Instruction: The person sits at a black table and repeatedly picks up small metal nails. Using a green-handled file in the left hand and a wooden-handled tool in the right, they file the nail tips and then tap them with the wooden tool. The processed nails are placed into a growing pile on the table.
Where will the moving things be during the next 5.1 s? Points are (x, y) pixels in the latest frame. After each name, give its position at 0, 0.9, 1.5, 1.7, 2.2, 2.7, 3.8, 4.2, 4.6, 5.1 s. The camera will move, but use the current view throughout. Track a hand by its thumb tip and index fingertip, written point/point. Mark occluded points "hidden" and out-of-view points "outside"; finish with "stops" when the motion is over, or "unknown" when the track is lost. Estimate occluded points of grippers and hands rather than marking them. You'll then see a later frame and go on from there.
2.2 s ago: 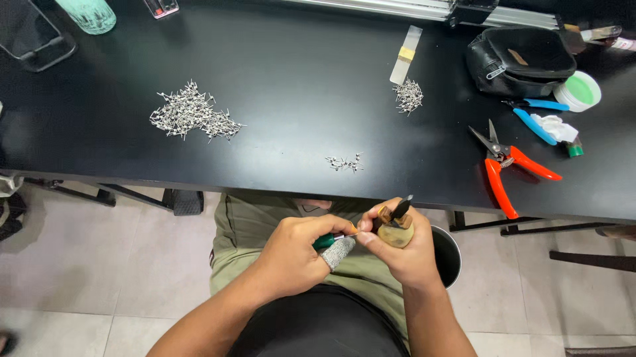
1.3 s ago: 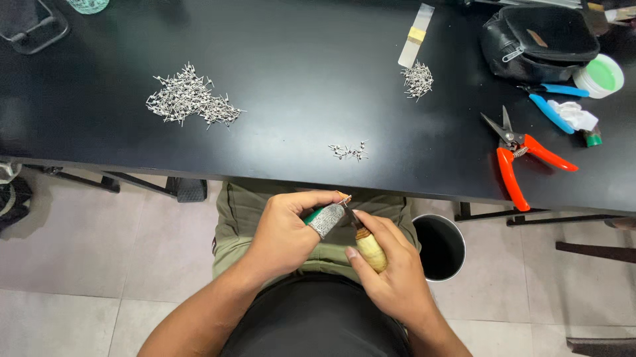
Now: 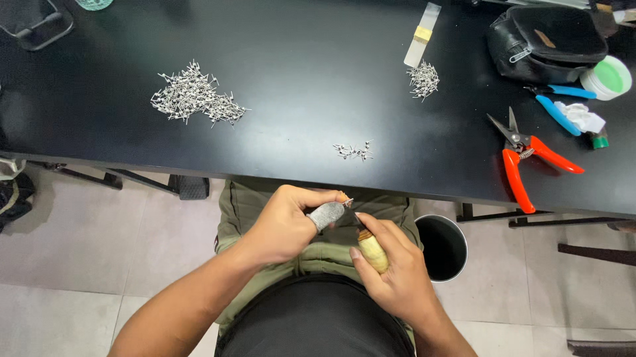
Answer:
wooden-handled plier tool: (371, 247) (373, 250) (370, 251) (375, 247) (373, 247) (370, 250) (375, 280) (375, 280) stops
left hand: (341, 212)/(352, 202) (335, 217)/(351, 208) (326, 224)/(347, 207) (333, 214)/(340, 198) (310, 222)/(337, 210) (333, 213)/(341, 214) (320, 289)/(317, 289) (327, 288)/(323, 285) (324, 289)/(320, 284) (321, 294)/(321, 284)
right hand: (355, 251)/(357, 216) (357, 255)/(359, 221) (354, 256)/(357, 222) (359, 254)/(361, 218) (356, 255)/(355, 220) (357, 256)/(354, 221) (376, 280)/(362, 274) (368, 281)/(361, 269) (370, 280)/(363, 266) (379, 281)/(366, 263)

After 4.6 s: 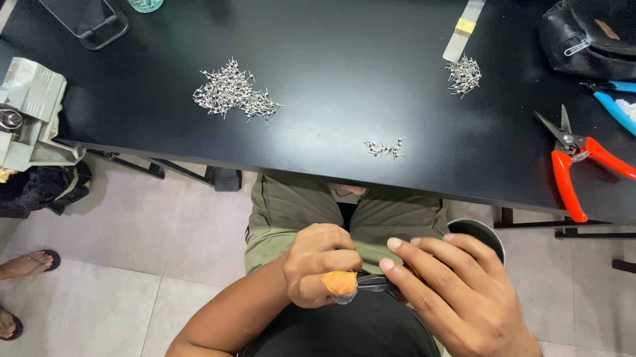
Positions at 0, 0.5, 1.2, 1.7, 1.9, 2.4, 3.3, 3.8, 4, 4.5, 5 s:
green-handled tool: hidden hidden (366, 210) (372, 211) (376, 215) (376, 210) hidden hidden (238, 110) (321, 177) (327, 190)
wooden-handled plier tool: (397, 281) (396, 279) (469, 151) (484, 147) (484, 147) (484, 147) (484, 147) (453, 134) (422, 133) (451, 123) (450, 220)
red-handled snips: (575, 154) (575, 154) (575, 154) (597, 172) (426, 217) (402, 207) (575, 153) (573, 148) stops
left hand: (348, 283)/(344, 278) (345, 287)/(345, 278) (371, 192)/(369, 169) (369, 167)/(383, 168) (378, 174)/(387, 174) (382, 171)/(386, 176) (300, 140)/(307, 137) (253, 108)/(249, 98) (238, 103)/(245, 86) (339, 173)/(350, 154) (358, 230)/(394, 216)
right hand: (396, 278)/(389, 263) (406, 280)/(392, 260) (449, 162)/(464, 128) (595, 184)/(621, 143) (419, 236)/(433, 184) (399, 228)/(408, 183) (538, 154)/(563, 119) (426, 161)/(443, 97) (411, 147)/(408, 127) (415, 133)/(432, 113) (410, 219)/(428, 204)

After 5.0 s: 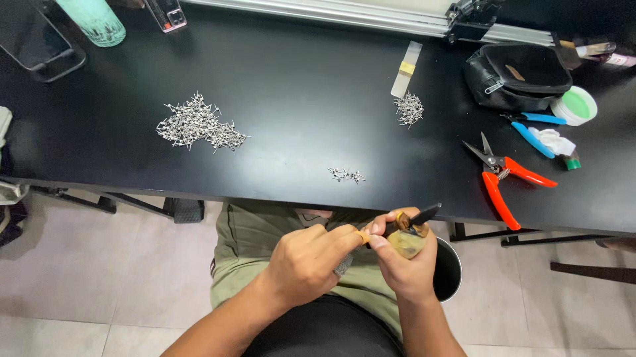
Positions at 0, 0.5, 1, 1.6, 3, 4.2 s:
green-handled tool: (296, 214) (301, 225) (305, 234) hidden (309, 233) (243, 174)
wooden-handled plier tool: (408, 236) (387, 239) (359, 262) (361, 262) (364, 263) (365, 175)
left hand: (328, 251)/(360, 235) (343, 237)/(352, 219) (329, 232)/(337, 215) (320, 221)/(331, 210) (324, 236)/(342, 220) (259, 169)/(267, 149)
right hand: (374, 237)/(389, 223) (358, 240)/(382, 209) (344, 267)/(347, 232) (346, 268)/(349, 231) (349, 270)/(350, 235) (361, 185)/(359, 169)

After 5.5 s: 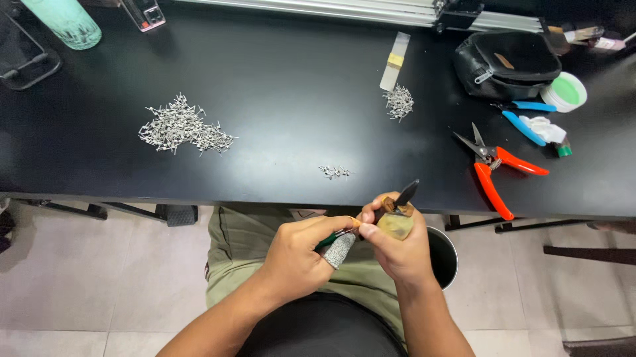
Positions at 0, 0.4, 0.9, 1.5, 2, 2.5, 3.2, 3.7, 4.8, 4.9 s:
green-handled tool: (328, 240) (308, 233) (303, 236) hidden hidden hidden (301, 239) hidden hidden hidden
wooden-handled plier tool: (396, 219) (368, 244) (360, 261) (358, 262) (355, 262) (359, 262) (363, 262) (363, 264) (372, 250) (373, 263)
left hand: (335, 242)/(355, 224) (337, 227)/(344, 216) (325, 234)/(334, 216) (318, 223)/(328, 210) (324, 229)/(331, 217) (306, 241)/(333, 217) (315, 240)/(328, 218) (316, 242)/(325, 228) (319, 289)/(316, 261) (320, 299)/(323, 283)
right hand: (363, 226)/(376, 209) (350, 254)/(363, 203) (343, 266)/(344, 231) (344, 268)/(346, 231) (342, 268)/(344, 230) (344, 270)/(342, 233) (346, 270)/(345, 234) (346, 272)/(343, 236) (376, 265)/(361, 246) (378, 269)/(362, 258)

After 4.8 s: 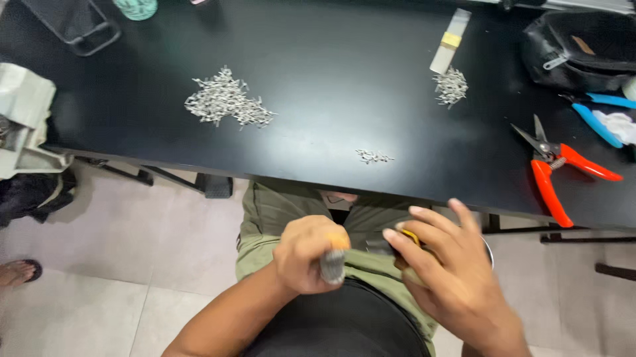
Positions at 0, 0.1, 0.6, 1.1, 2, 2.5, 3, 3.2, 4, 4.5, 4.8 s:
green-handled tool: hidden hidden hidden hidden (290, 153) (352, 232) (332, 218) (333, 219) hidden hidden hidden
wooden-handled plier tool: (402, 241) (403, 254) (392, 280) (451, 206) (421, 131) (432, 208) (395, 252) (389, 253) stops
small metal nail: hidden hidden hidden hidden (386, 147) (376, 173) (364, 202) (366, 203) (362, 202) (364, 204) (365, 207)
left hand: (343, 273)/(343, 245) (345, 283)/(348, 268) (330, 292)/(328, 294) (310, 205)/(306, 196) (309, 148)/(311, 126) (360, 230)/(384, 211) (361, 216)/(368, 200) (360, 217)/(368, 202) (340, 223)/(362, 203) (347, 218)/(366, 208) (352, 218)/(368, 211)
right hand: (405, 257)/(391, 236) (408, 260)/(392, 248) (397, 276)/(371, 272) (414, 208)/(436, 171) (390, 145)/(397, 125) (391, 213)/(406, 196) (374, 256)/(384, 214) (372, 255)/(377, 220) stops

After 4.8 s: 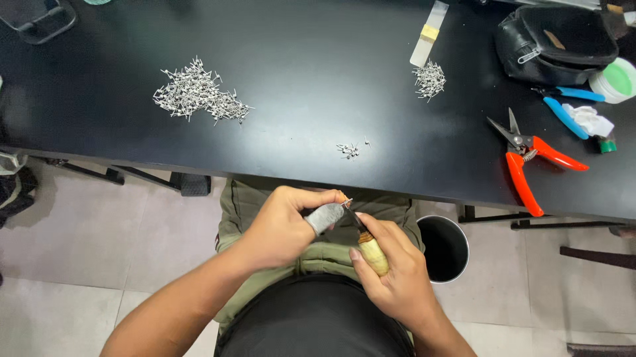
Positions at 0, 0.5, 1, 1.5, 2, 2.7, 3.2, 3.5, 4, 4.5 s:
green-handled tool: hidden (308, 212) (313, 220) (319, 228) (325, 237) hidden hidden hidden hidden (209, 124)
wooden-handled plier tool: (371, 249) (370, 251) (370, 249) (375, 249) (372, 251) (388, 247) (377, 279) (376, 277) (377, 265) (385, 132)
left hand: (335, 214)/(350, 206) (322, 215)/(344, 197) (334, 218)/(345, 202) (309, 225)/(339, 211) (333, 213)/(340, 214) (334, 268)/(331, 256) (317, 294)/(312, 297) (316, 286)/(309, 290) (314, 276)/(310, 271) (229, 109)/(213, 94)
right hand: (355, 250)/(359, 215) (354, 256)/(356, 219) (354, 254)/(355, 217) (358, 256)/(357, 218) (356, 257)/(355, 221) (390, 255)/(376, 240) (377, 272)/(358, 270) (368, 277)/(359, 266) (377, 269)/(359, 252) (375, 149)/(377, 126)

